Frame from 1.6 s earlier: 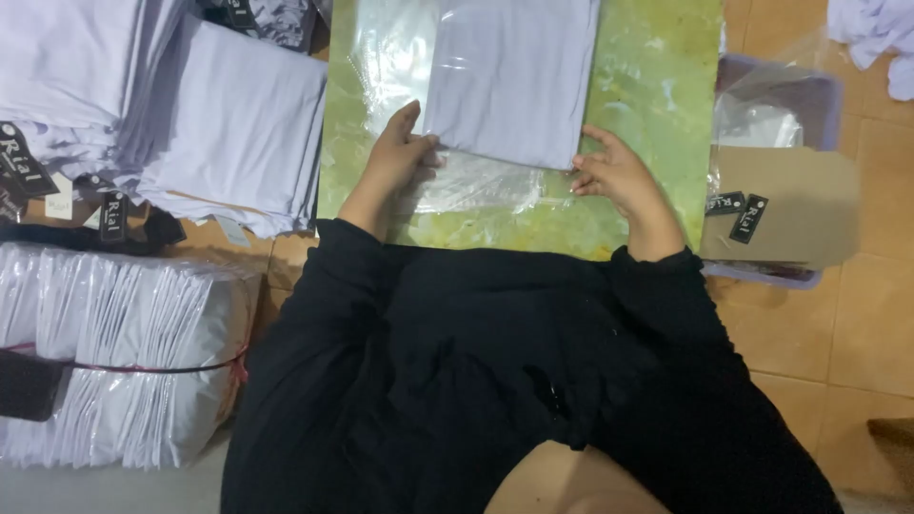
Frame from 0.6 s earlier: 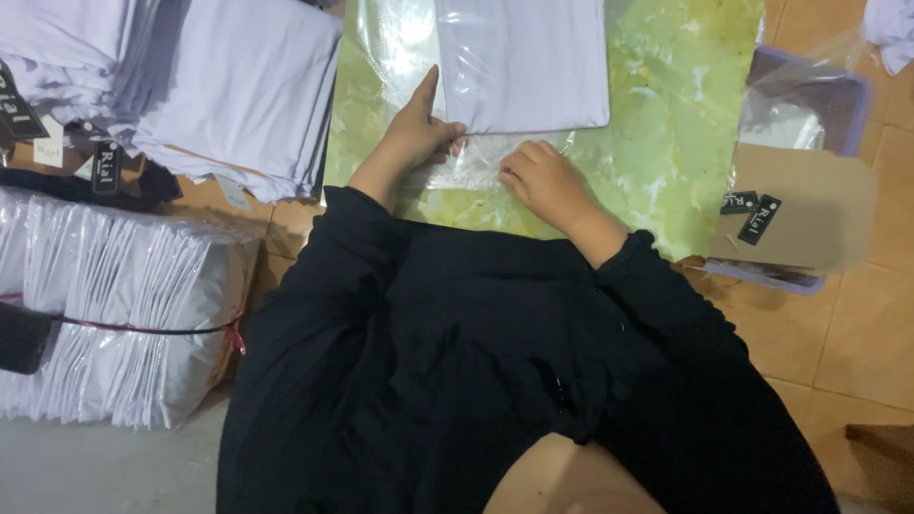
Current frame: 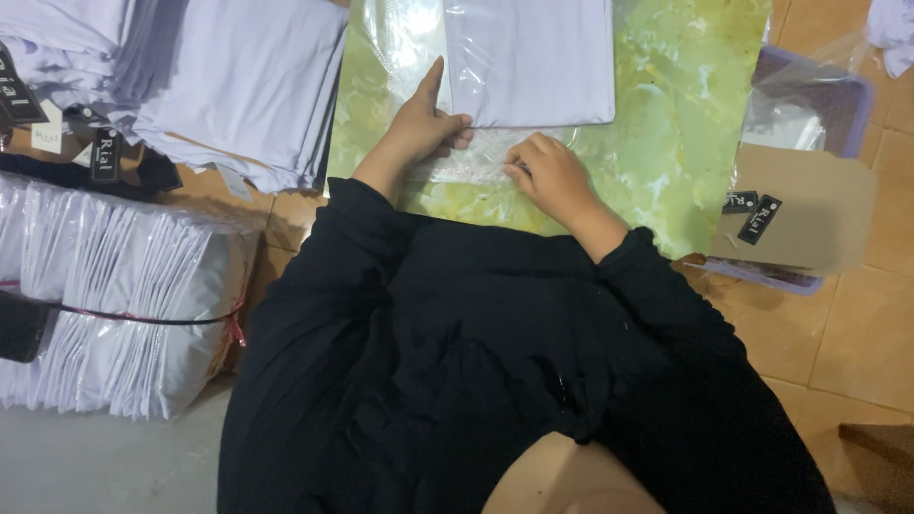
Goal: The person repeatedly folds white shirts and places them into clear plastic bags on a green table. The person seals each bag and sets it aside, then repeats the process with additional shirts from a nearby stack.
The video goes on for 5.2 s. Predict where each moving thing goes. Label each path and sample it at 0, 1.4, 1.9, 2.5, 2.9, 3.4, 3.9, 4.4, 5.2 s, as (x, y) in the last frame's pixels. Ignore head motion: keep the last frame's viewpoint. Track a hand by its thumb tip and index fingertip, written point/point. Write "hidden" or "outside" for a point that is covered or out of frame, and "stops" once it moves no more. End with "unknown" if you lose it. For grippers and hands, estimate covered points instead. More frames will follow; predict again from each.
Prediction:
white shirt packed in clear bag: (530, 57) (532, 42) (527, 37) (527, 45) (526, 53) (528, 54) (528, 57) (530, 45) (549, 44)
left hand: (468, 120)/(435, 59) (469, 128)/(438, 60) (450, 124)/(464, 93) (451, 137)/(452, 132) (441, 136)/(444, 134) (448, 98)/(443, 108) (447, 97)/(442, 65) (499, 128)/(490, 70) (505, 136)/(494, 71)
right hand: (507, 169)/(512, 164) (748, 350)/(753, 328) (652, 164)/(665, 148) (600, 145)/(601, 146) (597, 155)/(593, 154) (606, 120)/(598, 135) (603, 110)/(616, 105) (528, 151)/(540, 94) (609, 115)/(631, 78)

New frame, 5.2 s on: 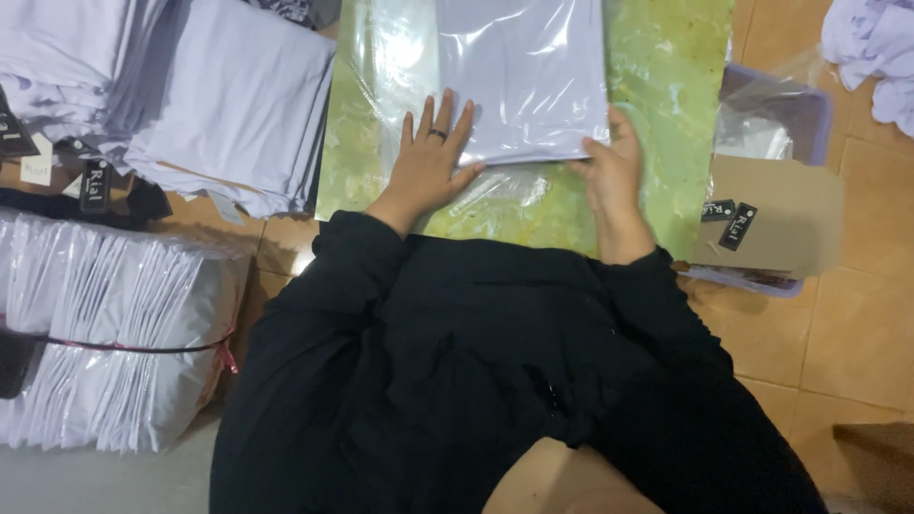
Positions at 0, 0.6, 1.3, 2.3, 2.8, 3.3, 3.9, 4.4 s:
white shirt packed in clear bag: (523, 77) (614, 84) outside stops
stack of folded white shirts: (64, 39) (64, 39) (64, 39) (64, 39) (64, 39) (64, 39) (64, 39) outside
left hand: (485, 164)/(472, 104) (479, 164)/(473, 114) (472, 166)/(465, 113) (263, 128)/(253, 103) (290, 145)/(300, 119) (192, 68)/(203, 56) (88, 17)/(117, 27) (74, 8)/(86, 12)
right hand: (582, 141)/(600, 107) (573, 195)/(585, 159) (629, 47)/(633, 41) (619, 117)/(617, 112) (616, 116)/(612, 112) (611, 119)/(612, 113) (604, 123)/(607, 112) (602, 119)/(607, 110)

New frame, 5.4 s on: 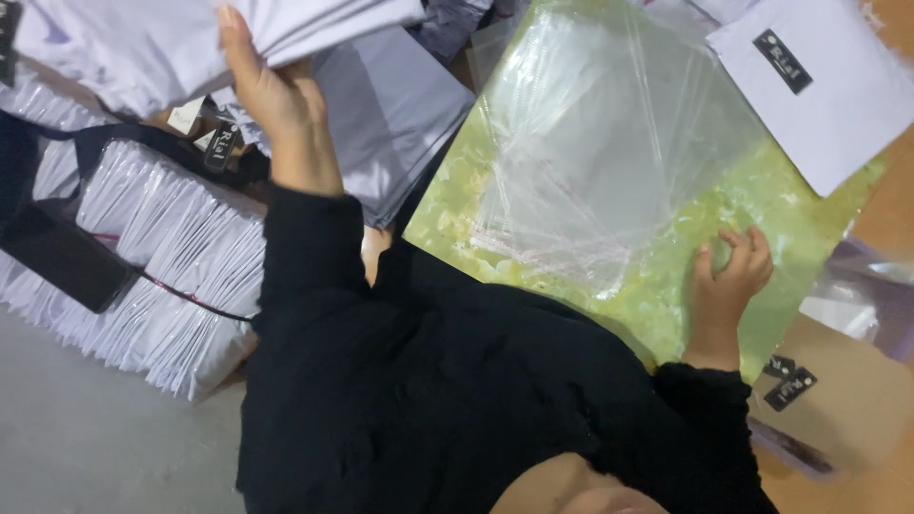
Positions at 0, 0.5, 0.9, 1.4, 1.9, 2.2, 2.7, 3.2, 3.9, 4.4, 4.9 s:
stack of folded white shirts: (186, 40) (746, 207) (900, 332) (830, 284) (886, 192) (868, 237) (873, 249) (868, 265) (891, 335) stops
folded white shirt: hidden hidden hidden hidden hidden hidden hidden (863, 235) (719, 222) (612, 215) (627, 220)
left hand: (231, 16)/outside (555, 159)/(589, 143) (802, 252)/(786, 214) (744, 270)/(708, 207) (765, 178)/(752, 108) (755, 257)/(726, 183) (806, 282)/(738, 212) (779, 287)/(751, 228) (596, 201)/(608, 191) (553, 225)/(555, 189) (579, 241)/(580, 202)
right hand: (714, 253)/(720, 241) (798, 297)/(678, 236) (909, 394)/(897, 338) (791, 354)/(789, 343) (855, 233)/(873, 223) (838, 304)/(855, 296) (883, 322)/outside (910, 304)/(910, 292) (742, 277)/(746, 260) (676, 221)/(699, 214) (687, 209)/(678, 157)

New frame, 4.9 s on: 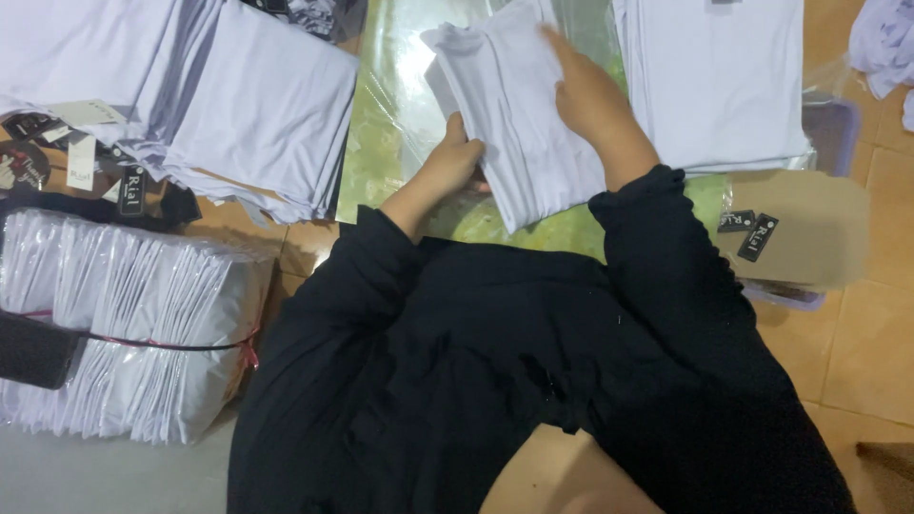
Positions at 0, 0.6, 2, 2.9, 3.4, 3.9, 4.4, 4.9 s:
folded white shirt: (521, 114) (527, 117) (582, 143) (685, 156) (622, 186) (573, 201) (543, 148) (523, 119)
clear plastic bag: hidden hidden hidden (486, 93) (482, 88) (510, 73) (509, 92) (509, 74)
left hand: (479, 146)/(473, 113) (496, 154)/(480, 104) (532, 88)/(573, 90) (516, 150)/(496, 137) (499, 122)/(495, 129) (543, 147)/(540, 147) (547, 133)/(526, 95) (489, 99)/(452, 74)
right hand: (572, 84)/(546, 37) (567, 75)/(534, 54) (602, 122)/(588, 91) (706, 125)/(669, 115) (625, 151)/(613, 141) (559, 165)/(551, 162) (559, 111)/(555, 95) (510, 86)/(523, 69)

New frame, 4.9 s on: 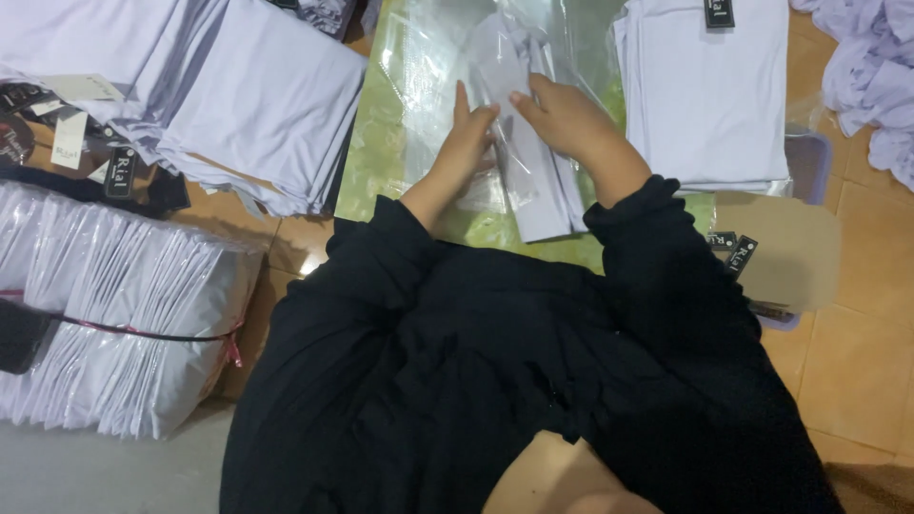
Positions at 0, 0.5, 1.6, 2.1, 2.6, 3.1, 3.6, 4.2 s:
folded white shirt: (526, 128) (516, 137) (526, 131) (523, 136) (518, 135) (512, 138) stops
clear plastic bag: (514, 86) (509, 102) (513, 101) (517, 104) (512, 101) (511, 104) (506, 111) (508, 118)
left hand: (495, 107)/(459, 82) (460, 114)/(451, 93) (448, 104)/(465, 102) (458, 91)/(448, 93) (451, 172)/(451, 172) (444, 170)/(443, 172) (432, 183)/(433, 188) (429, 177)/(436, 181)
right hand: (516, 96)/(527, 82) (501, 147)/(508, 130) (455, 106)/(440, 73) (507, 209)/(496, 172) (592, 166)/(588, 167) (586, 171)/(578, 171) (584, 194)/(577, 186) (579, 193)/(574, 192)

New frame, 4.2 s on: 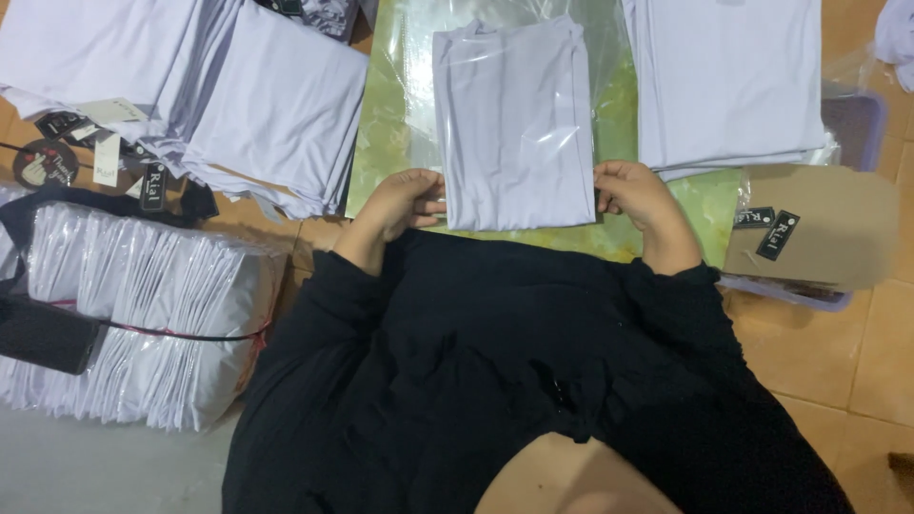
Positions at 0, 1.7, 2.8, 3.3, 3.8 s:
folded white shirt: (514, 128) (536, 28) (492, 81) (492, 91) (495, 93)
clear plastic bag: (513, 109) (536, 41) (493, 95) (494, 104) (497, 106)
right hand: (591, 180)/(587, 179) (713, 57)/(738, 22) (568, 155)/(568, 160) (492, 185)/(488, 179) (497, 186)/(501, 189)

